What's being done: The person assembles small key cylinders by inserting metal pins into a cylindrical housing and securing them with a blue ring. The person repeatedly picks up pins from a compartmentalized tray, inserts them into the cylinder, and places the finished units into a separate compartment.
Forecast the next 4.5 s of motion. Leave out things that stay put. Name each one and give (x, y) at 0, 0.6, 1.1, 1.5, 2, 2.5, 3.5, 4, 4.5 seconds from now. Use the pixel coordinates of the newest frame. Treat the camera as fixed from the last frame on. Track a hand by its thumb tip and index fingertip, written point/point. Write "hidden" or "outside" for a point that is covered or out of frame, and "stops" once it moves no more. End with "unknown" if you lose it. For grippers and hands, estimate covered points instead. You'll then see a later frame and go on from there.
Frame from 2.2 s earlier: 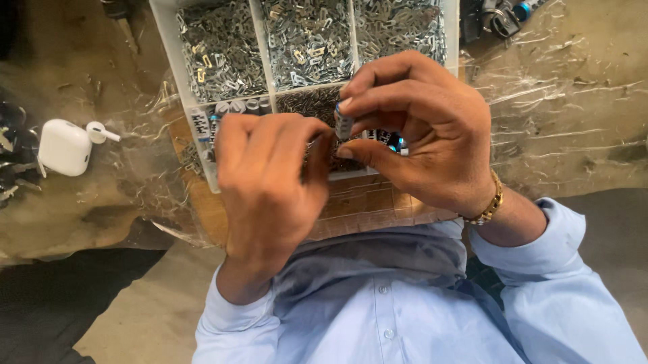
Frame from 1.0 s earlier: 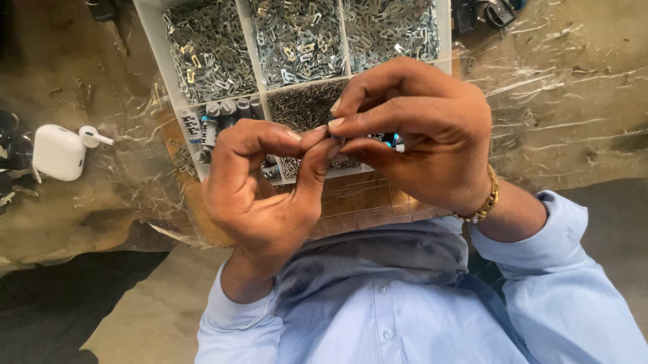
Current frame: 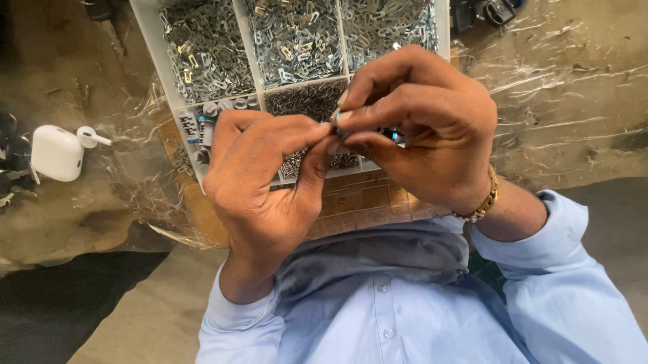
grey lock cylinder with blue ring: (337, 127) (344, 111) (344, 111) (342, 121) (347, 111) (345, 121) (529, 249) (462, 264) (429, 264)
left hand: (334, 137)/(321, 129) (323, 131)/(314, 119) (327, 125)/(317, 121) (329, 140)/(316, 130) (324, 136)/(315, 126) (336, 131)/(320, 126) (569, 168)/(534, 141) (577, 63)/(565, 55) unknown
right hand: (340, 141)/(348, 123) (349, 123)/(350, 88) (349, 124)/(351, 93) (344, 136)/(351, 107) (350, 126)/(351, 91) (348, 132)/(352, 102) (511, 269)/(543, 237) (452, 279)/(472, 262) (424, 279)/(440, 256)

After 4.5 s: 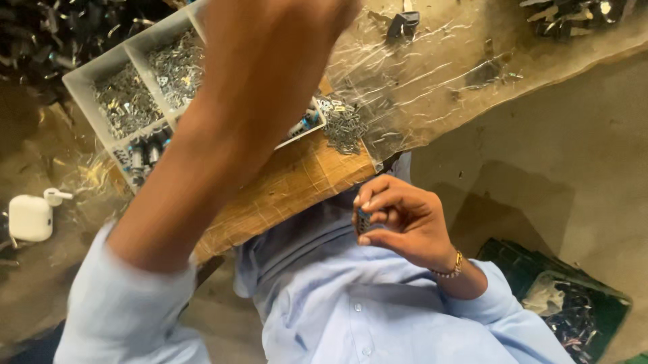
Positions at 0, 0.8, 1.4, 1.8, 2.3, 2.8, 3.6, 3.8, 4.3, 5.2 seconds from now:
grey lock cylinder with blue ring: (362, 220) (391, 122) (404, 75) (357, 206) (308, 247) (302, 242) (305, 247) (308, 246) (343, 231) (365, 223)
right hand: (365, 238)/(367, 209) (378, 137)/(397, 109) (384, 96)/(410, 66) (361, 227)/(361, 189) (313, 262)/(305, 238) (305, 259)/(299, 235) (309, 261)/(301, 240) (314, 260)/(307, 234) (344, 250)/(339, 219) (367, 240)/(366, 210)

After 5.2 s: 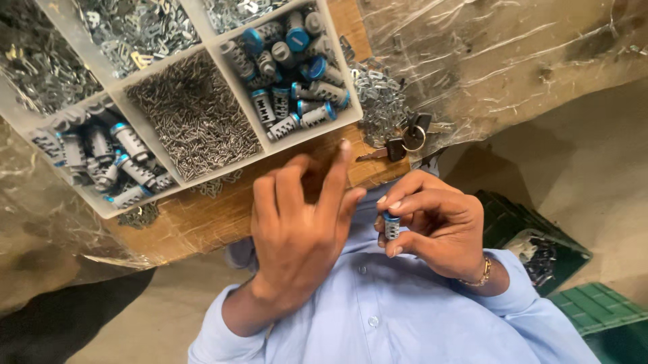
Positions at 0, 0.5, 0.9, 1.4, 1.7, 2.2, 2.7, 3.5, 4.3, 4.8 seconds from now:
grey lock cylinder with blue ring: (392, 226) (349, 229) (338, 234) (308, 253) (317, 256) (324, 254) (335, 240) (389, 229) (357, 229) (389, 219)
left hand: (342, 193)/(334, 159) (277, 232)/(271, 227) (315, 246)/(312, 238) (210, 230)/(163, 210) (229, 231)/(191, 211) (226, 241)/(206, 224) (246, 235)/(237, 237) (346, 212)/(341, 188) (353, 238)/(342, 230) (350, 199)/(342, 177)
right hand: (391, 247)/(394, 211) (350, 248)/(348, 212) (340, 258)/(337, 223) (323, 277)/(305, 241) (324, 275)/(310, 240) (330, 273)/(318, 239) (339, 261)/(332, 225) (384, 252)/(387, 215) (358, 250)/(360, 214) (381, 245)/(386, 208)

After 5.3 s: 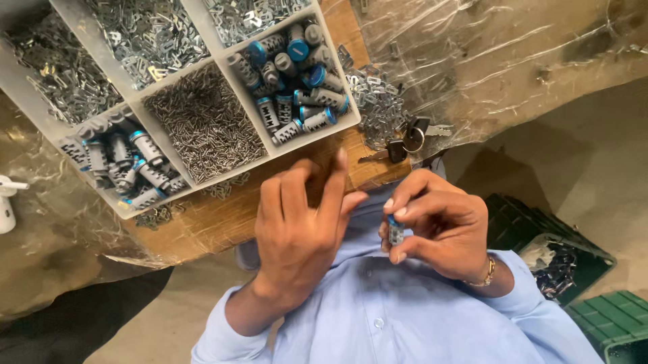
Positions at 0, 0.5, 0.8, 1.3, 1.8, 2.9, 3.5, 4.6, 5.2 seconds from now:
grey lock cylinder with blue ring: (395, 232) (371, 228) (356, 238) (348, 246) (386, 240) (356, 243) (467, 189) (316, 247) hidden
black-headed keys on a ring: (408, 142) (408, 142) (408, 142) (408, 142) (408, 142) (408, 142) (420, 135) (252, 281) hidden
left hand: (344, 197)/(333, 168) (352, 248)/(360, 237) (341, 251)/(341, 244) (334, 268)/(339, 252) (337, 173)/(314, 140) (344, 264)/(348, 246) (407, 186)/(402, 156) (287, 259)/(267, 257) (235, 156)/(207, 135)
right hand: (394, 247)/(397, 214) (371, 249)/(373, 217) (358, 253)/(355, 219) (354, 269)/(349, 234) (386, 256)/(388, 221) (363, 263)/(360, 226) (451, 192)/(473, 174) (322, 248)/(317, 234) (307, 108)/(296, 65)

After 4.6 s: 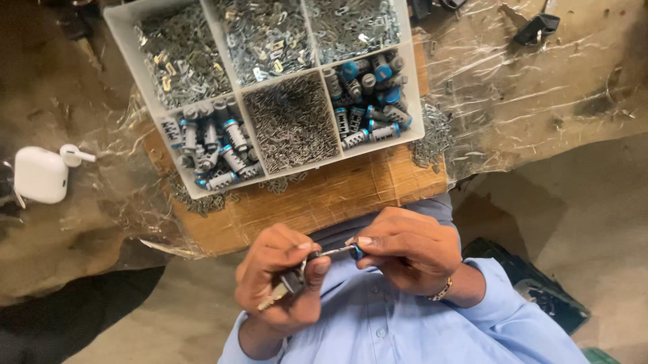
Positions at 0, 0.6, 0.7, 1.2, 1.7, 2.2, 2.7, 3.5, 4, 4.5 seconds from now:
grey lock cylinder with blue ring: hidden hidden hidden (350, 79) (326, 105) (325, 115) (320, 120) (319, 117) stops
left hand: (329, 260)/(310, 256) (307, 156)/(291, 133) (303, 140)/(288, 117) (301, 124)/(293, 107) (299, 133)/(295, 107) (311, 115)/(300, 110) (308, 117)/(298, 112) (304, 121)/(285, 108) (306, 132)/(282, 136) (305, 131)/(282, 133)
right hand: (360, 255)/(363, 238) (374, 124)/(377, 87) (369, 99)/(364, 77) (355, 96)/(372, 66) (328, 123)/(325, 84) (330, 130)/(334, 101) (325, 133)/(326, 103) (322, 128)/(327, 98) (320, 130)/(323, 104) (321, 130)/(319, 95)

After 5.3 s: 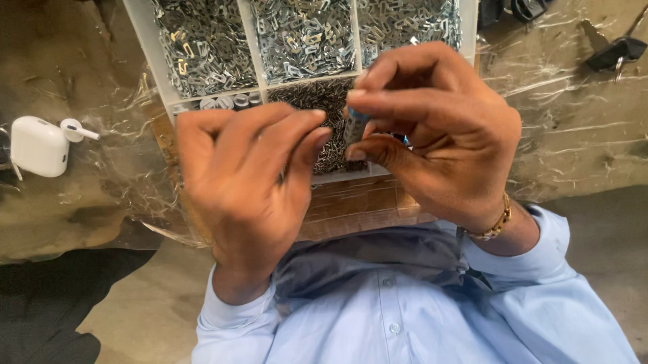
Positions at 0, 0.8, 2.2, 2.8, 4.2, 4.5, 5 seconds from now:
grey lock cylinder with blue ring: (354, 124) (346, 140) (353, 117) (353, 130) (515, 246) (548, 208) (500, 236)
black-headed keys on a ring: (614, 55) (614, 55) (614, 55) (614, 55) (424, 283) (504, 200) (484, 190)
left hand: (325, 128)/(311, 119) (329, 149)/(305, 131) (327, 129)/(316, 119) (335, 147)/(316, 144) (404, 284)/(416, 269) (466, 214)/(487, 194) (324, 240)/(330, 229)
right hand: (352, 140)/(355, 103) (345, 149)/(351, 129) (353, 128)/(366, 94) (347, 140)/(363, 123) (503, 258)/(534, 240) (526, 224)/(570, 205) (481, 258)/(513, 226)

